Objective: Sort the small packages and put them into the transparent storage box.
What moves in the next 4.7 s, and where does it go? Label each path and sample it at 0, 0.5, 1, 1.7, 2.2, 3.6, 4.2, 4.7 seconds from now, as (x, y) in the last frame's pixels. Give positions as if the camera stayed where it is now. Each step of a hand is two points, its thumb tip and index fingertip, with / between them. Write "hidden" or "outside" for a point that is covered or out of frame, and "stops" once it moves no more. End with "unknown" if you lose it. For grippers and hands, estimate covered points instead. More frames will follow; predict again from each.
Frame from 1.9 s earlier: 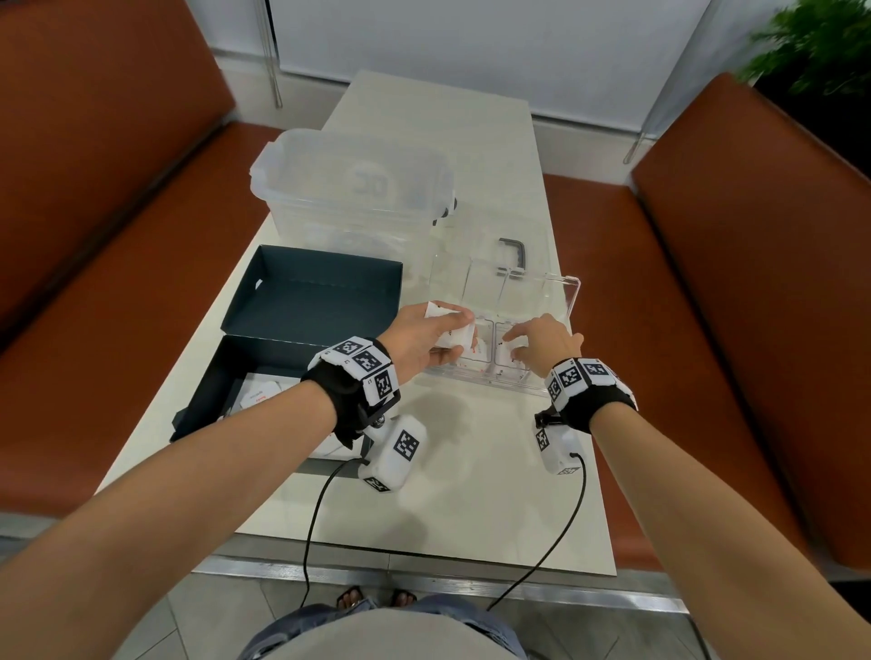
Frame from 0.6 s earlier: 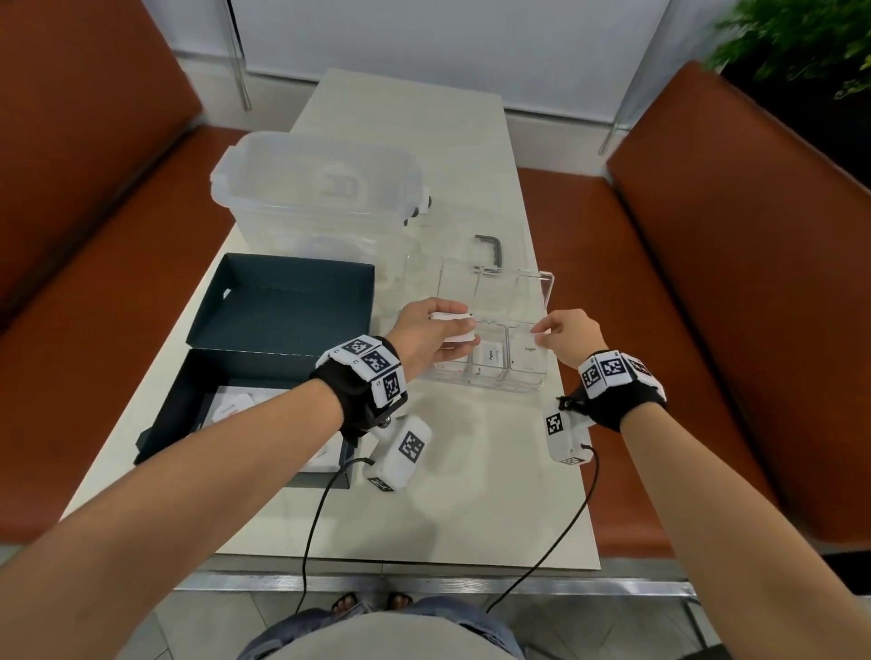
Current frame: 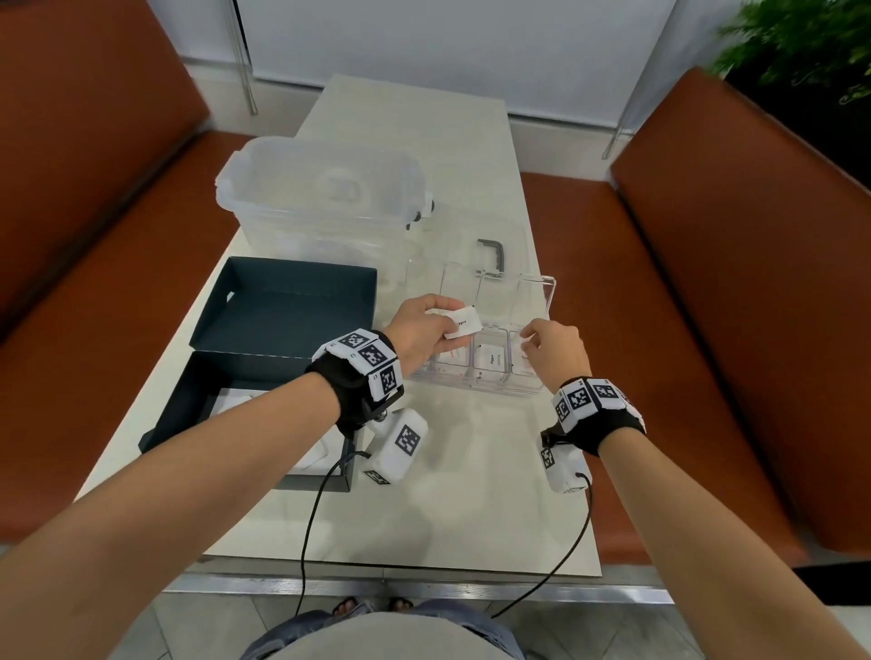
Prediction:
small white packet with black print: (461, 321) (501, 309) (492, 346) (486, 349) (487, 353) stops
left hand: (454, 334)/(463, 313) (463, 318)/(463, 308) (443, 326)/(447, 318) (441, 328)/(446, 322) (441, 329)/(448, 323) (431, 352)/(435, 352) (263, 375)/(261, 368) (252, 457)/(260, 401)
right hand: (530, 338)/(525, 335) (512, 296)/(497, 298) (503, 318)/(493, 318) (488, 333)/(488, 333) (487, 361)/(480, 332) (487, 342)/(487, 331) (300, 374)/(293, 364) (314, 463)/(267, 405)

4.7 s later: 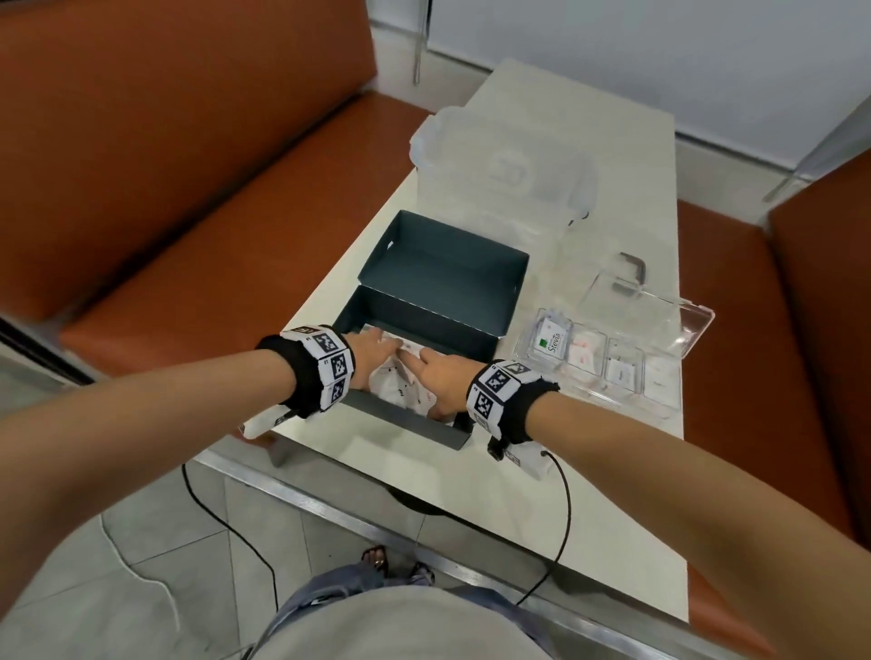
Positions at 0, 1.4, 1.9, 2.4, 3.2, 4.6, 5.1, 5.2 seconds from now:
bunch of small white packets: hidden (392, 330) (375, 297) (418, 298) (519, 296) (552, 302) (536, 314) (536, 315)
small white packet with red print: hidden hidden hidden (478, 299) (596, 297) (620, 324) (589, 353) (586, 354)
left hand: (380, 391)/(394, 345) (400, 351)/(393, 330) (378, 288)/(375, 271) (414, 292)/(431, 281) (534, 300)/(540, 291) (582, 297)/(574, 296) (565, 310)/(561, 311) (563, 311)/(560, 310)
right hand: (430, 415)/(401, 350) (431, 411)/(416, 381) (428, 406)/(417, 378) (468, 308)/(470, 295) (614, 291)/(611, 282) (633, 304)/(629, 304) (593, 337)/(588, 337) (591, 341)/(586, 341)

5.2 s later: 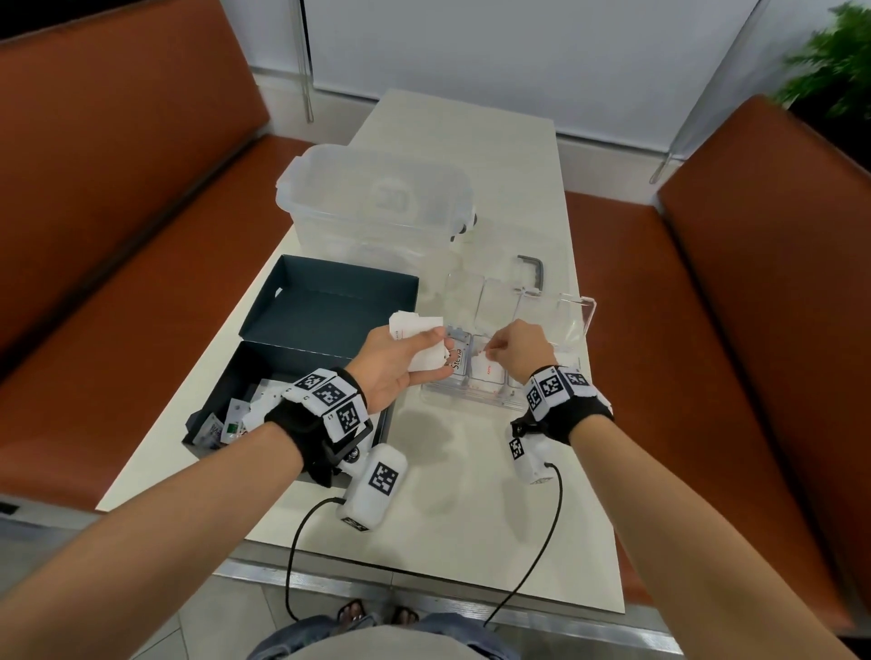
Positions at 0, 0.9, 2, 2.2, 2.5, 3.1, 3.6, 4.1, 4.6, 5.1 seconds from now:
bunch of small white packets: (419, 339) (423, 343) (470, 337) (466, 338) (470, 340) (478, 352) (480, 341) (465, 339) (452, 339) (459, 343)
small white sugar packet: hidden (428, 346) (569, 370) (564, 373) stops
small white pepper packet: hidden hidden hidden hidden hidden hidden (497, 342) (528, 348) (523, 373) (524, 374)
left hand: (442, 330)/(444, 329) (432, 320)/(444, 330) (495, 350)/(495, 339) (492, 352)/(493, 341) (493, 353)/(493, 343) (488, 321)/(499, 341) (495, 359)/(504, 344) (482, 352)/(491, 344) (469, 350)/(478, 341) (462, 307)/(481, 333)
right hand: (490, 350)/(487, 350) (486, 337)/(486, 337) (584, 359)/(577, 359) (577, 365)/(570, 362) (570, 386)/(566, 362) (564, 370)/(559, 357) (505, 337)/(509, 330) (543, 333)/(537, 334) (542, 349)/(537, 350) (486, 326)/(493, 319)

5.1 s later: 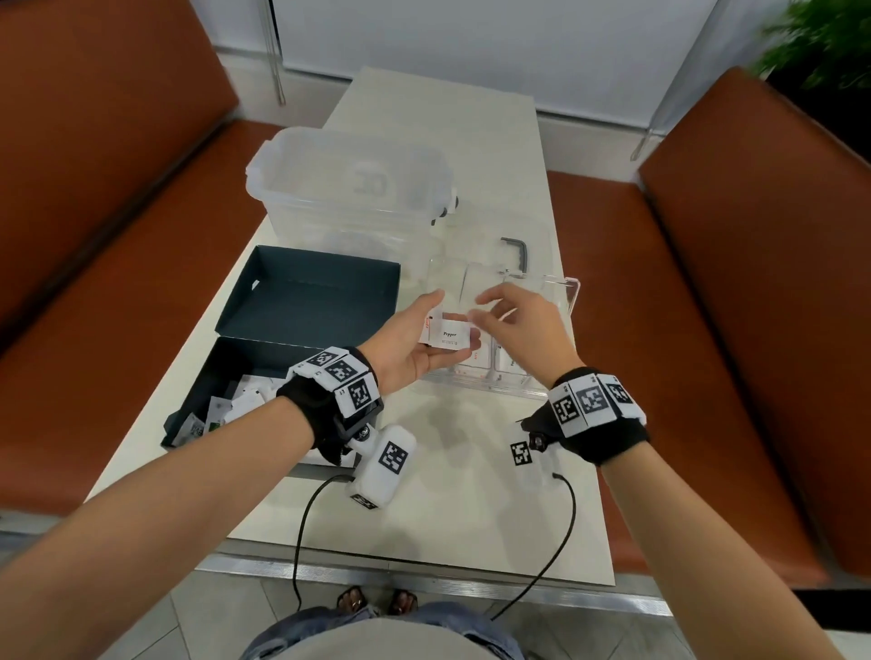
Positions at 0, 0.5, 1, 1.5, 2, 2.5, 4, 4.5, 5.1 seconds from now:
bunch of small white packets: (444, 329) (443, 320) (450, 309) (435, 313) (440, 330) (471, 328) hidden hidden hidden
small white pepper packet: (452, 333) (486, 305) (507, 294) (507, 335) (510, 359) (510, 359) (510, 359) hidden hidden
small white pepper packet: hidden hidden hidden hidden hidden hidden (512, 298) (511, 339) (508, 337)
small white packet with red print: hidden hidden hidden hidden (440, 330) (471, 328) (461, 307) (448, 311) (444, 312)
left hand: (445, 293)/(466, 318) (472, 316)/(480, 323) (473, 317)/(481, 326) (459, 314)/(467, 329) (430, 269)/(479, 332) (477, 328)/(479, 329) (466, 316)/(453, 311) (451, 320)/(443, 314) (447, 320)/(437, 316)
right hand: (470, 311)/(477, 303) (488, 320)/(500, 312) (519, 286)/(518, 284) (526, 327)/(519, 331) (502, 306)/(506, 305) (482, 320)/(485, 316) (521, 288)/(521, 288) (519, 328)/(517, 332) (525, 327)/(519, 332)

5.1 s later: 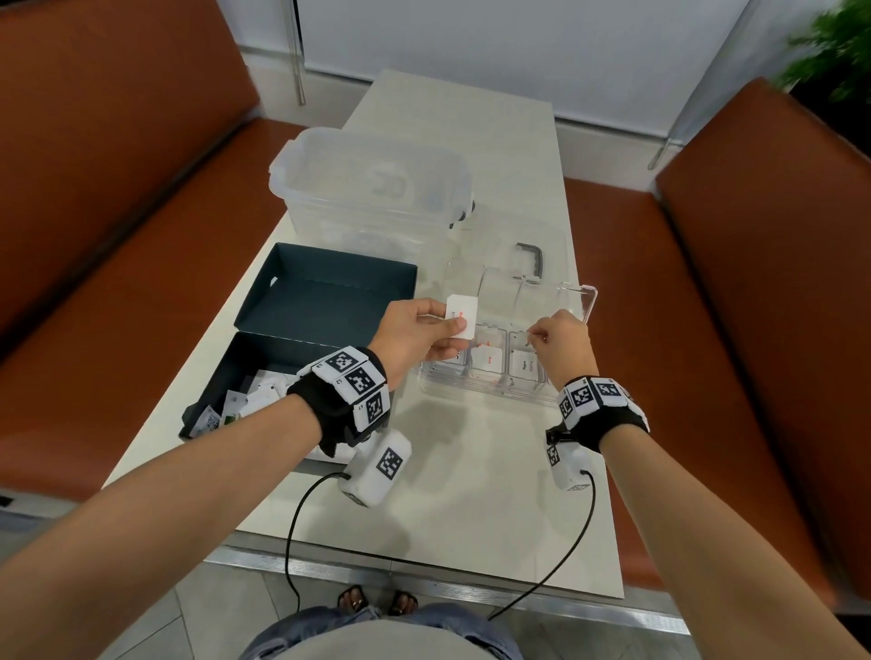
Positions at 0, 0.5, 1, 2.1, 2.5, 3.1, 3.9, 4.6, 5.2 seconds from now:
small white pepper packet: (523, 343) (523, 364) (523, 364) (523, 364) (523, 364) (523, 364) (523, 364) hidden hidden
small white packet with red print: (461, 316) (458, 313) (494, 307) (484, 352) (483, 358) (483, 358) (483, 358) hidden hidden
bunch of small white packets: hidden hidden hidden hidden hidden hidden (260, 414) (290, 307) (403, 317)
left hand: (464, 323)/(453, 319) (459, 320)/(452, 317) (470, 314)/(470, 323) (439, 324)/(446, 331) (360, 326)/(370, 330) (209, 406)/(237, 381) (217, 407)/(242, 371) (311, 280)/(339, 288) (435, 324)/(434, 318)
right hand: (540, 333)/(534, 338) (535, 325)/(533, 327) (510, 292)/(507, 290) (495, 362)/(486, 360) (485, 319)/(479, 326) (276, 414)/(264, 385) (277, 421)/(276, 409) (292, 316)/(286, 309) (429, 328)/(443, 319)

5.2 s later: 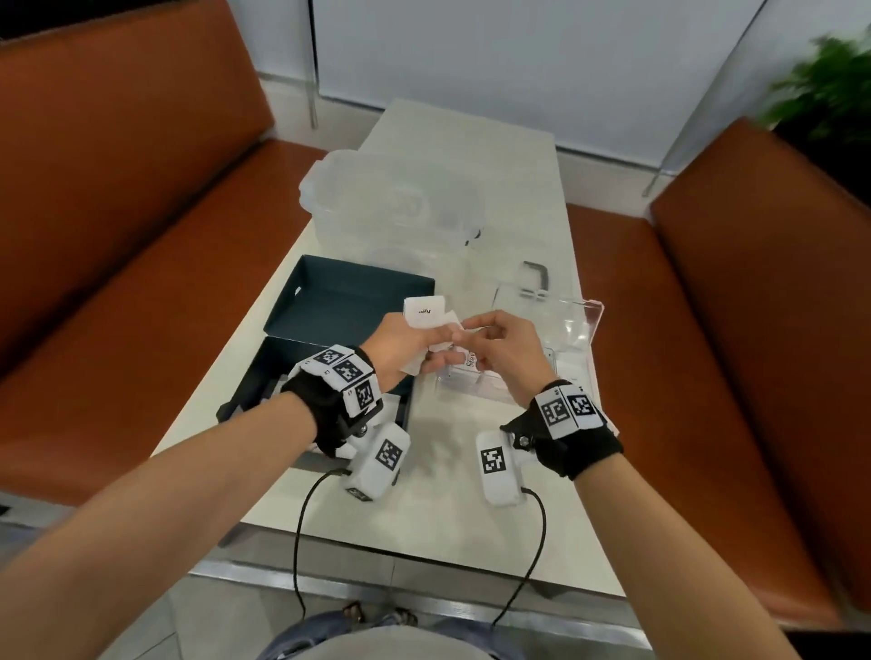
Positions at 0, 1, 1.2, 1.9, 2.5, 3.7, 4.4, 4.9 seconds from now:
bunch of small white packets: (429, 324) (469, 309) (477, 309) (490, 298) (471, 314) (468, 331) (468, 320) (464, 325)
small white pepper packet: hidden (503, 316) (515, 320) (533, 307) (540, 350) (539, 369) (539, 369) hidden
small white pepper packet: hidden hidden hidden hidden hidden hidden (518, 301) (495, 327)
left hand: (459, 331)/(457, 325) (500, 324)/(497, 315) (507, 316)/(497, 312) (521, 300)/(512, 298) (497, 311)/(489, 316) (478, 301)/(489, 320) (491, 324)/(493, 317) (493, 318)/(494, 322)
right hand: (453, 334)/(465, 327) (514, 324)/(517, 319) (517, 326)/(516, 324) (539, 307)/(542, 304) (554, 334)/(544, 337) (529, 310)/(520, 307) (531, 307)/(534, 305) (502, 329)/(509, 327)

